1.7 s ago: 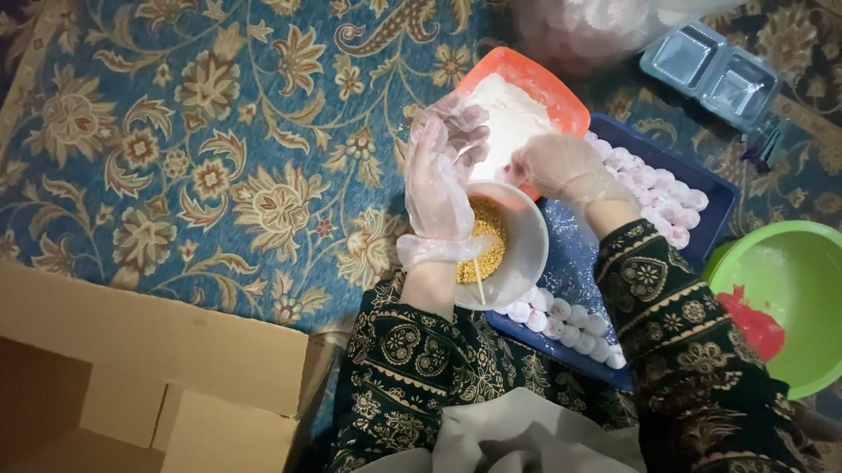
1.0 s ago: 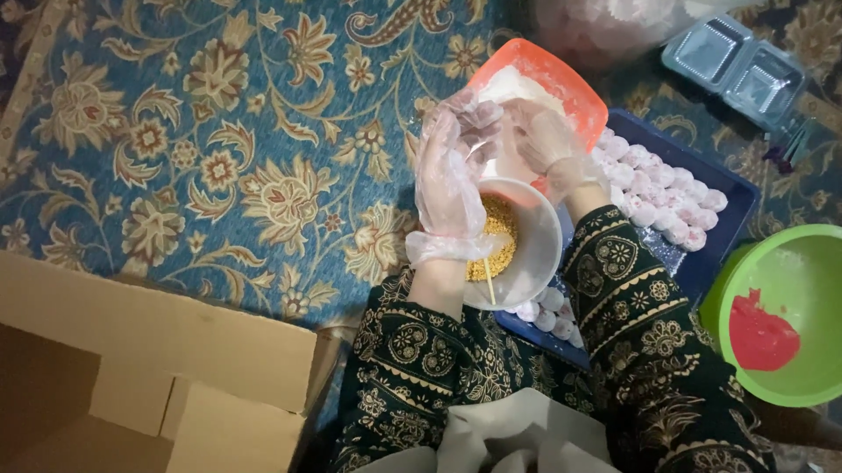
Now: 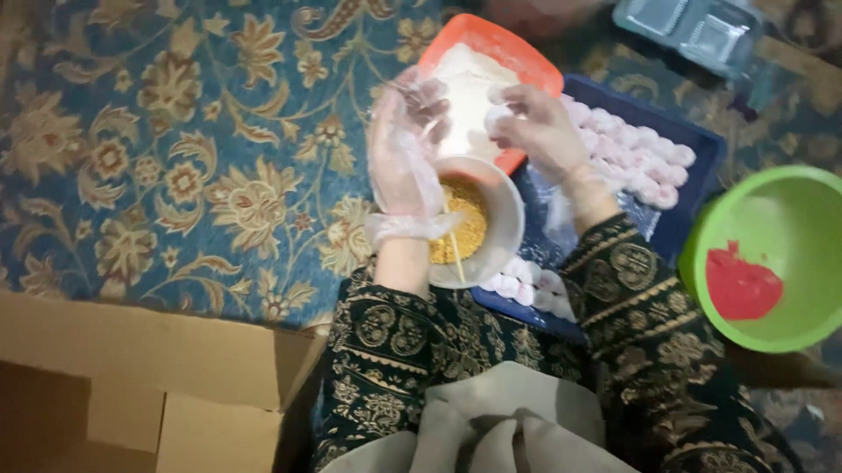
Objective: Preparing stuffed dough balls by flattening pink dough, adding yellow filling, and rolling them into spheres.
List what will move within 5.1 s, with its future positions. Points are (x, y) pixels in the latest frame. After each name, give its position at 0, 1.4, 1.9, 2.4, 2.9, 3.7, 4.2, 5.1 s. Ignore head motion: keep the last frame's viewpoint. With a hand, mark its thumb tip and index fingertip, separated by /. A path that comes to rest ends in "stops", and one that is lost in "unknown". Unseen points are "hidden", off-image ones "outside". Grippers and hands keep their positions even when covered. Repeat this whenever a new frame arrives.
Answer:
piece of pink dough: hidden hidden hidden hidden outside (752, 305) (687, 302) (671, 304)
left hand: (393, 95)/(414, 76) (707, 279)/(698, 273) (769, 238)/(764, 212) (762, 239)/(765, 210) (745, 230)/(754, 200) (756, 292)/(721, 279) (703, 307)/(675, 294) (680, 303)/(654, 283)
right hand: (496, 128)/(495, 105) (768, 290)/(758, 268) (724, 280)/(706, 263) (753, 290)/(733, 282) outside (779, 318)/(827, 296) (682, 330)/(714, 305) (674, 321)/(695, 304)

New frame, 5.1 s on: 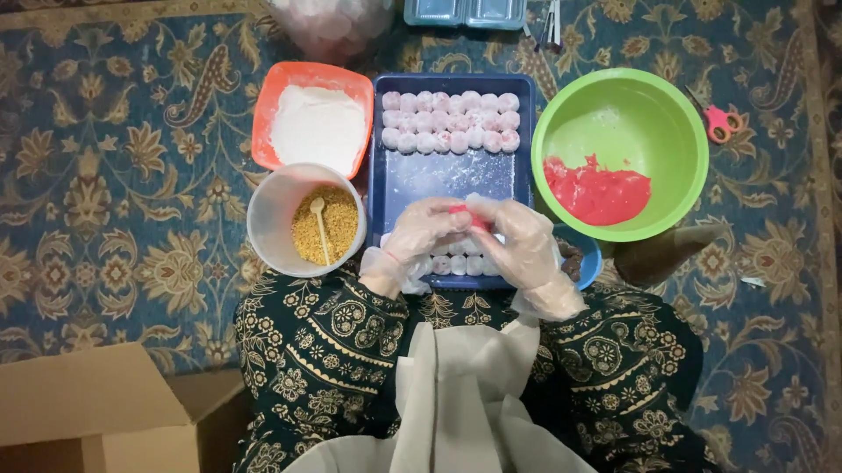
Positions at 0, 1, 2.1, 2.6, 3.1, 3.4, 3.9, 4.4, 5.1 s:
piece of pink dough: (467, 215) (469, 210) (468, 207) (467, 210) (476, 206) (474, 207) (466, 206) (475, 211) (213, 202)
left hand: (476, 213)/(470, 207) (475, 218)/(469, 202) (480, 210)/(472, 202) (480, 202)/(475, 202) (481, 219)/(478, 195) (476, 226)/(477, 199) (475, 201)/(472, 196) (472, 194)/(477, 201) (224, 213)/(213, 209)
right hand: (462, 227)/(467, 207) (477, 215)/(484, 201) (466, 215)/(477, 208) (477, 202)/(481, 206) (494, 194)/(488, 199) (486, 197)/(490, 192) (479, 205)/(486, 200) (493, 193)/(487, 204) (353, 198)/(347, 188)

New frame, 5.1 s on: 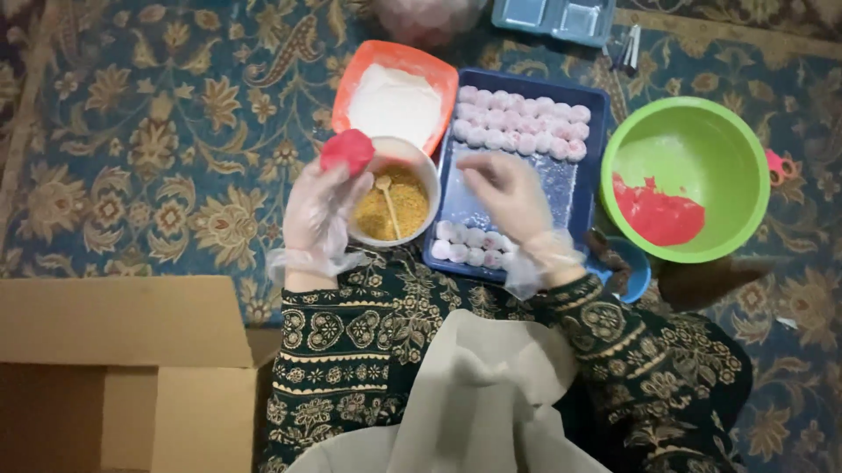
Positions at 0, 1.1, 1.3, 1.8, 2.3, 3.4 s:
piece of pink dough: (347, 151) (324, 161) (333, 170) (365, 180) (370, 187) (381, 181)
small cream-colored spoon: (389, 206) (377, 205) (382, 200) (398, 170) hidden hidden
left hand: (356, 162)/(343, 158) (327, 172)/(321, 154) (341, 188)/(335, 161) (367, 197)/(369, 164) (376, 210)/(390, 173) (371, 179)/(387, 173)
right hand: (461, 172)/(455, 163) (378, 210)/(375, 207) (393, 215)/(389, 204) (413, 191)/(411, 186) (356, 198)/(375, 173) (373, 204)/(373, 149)

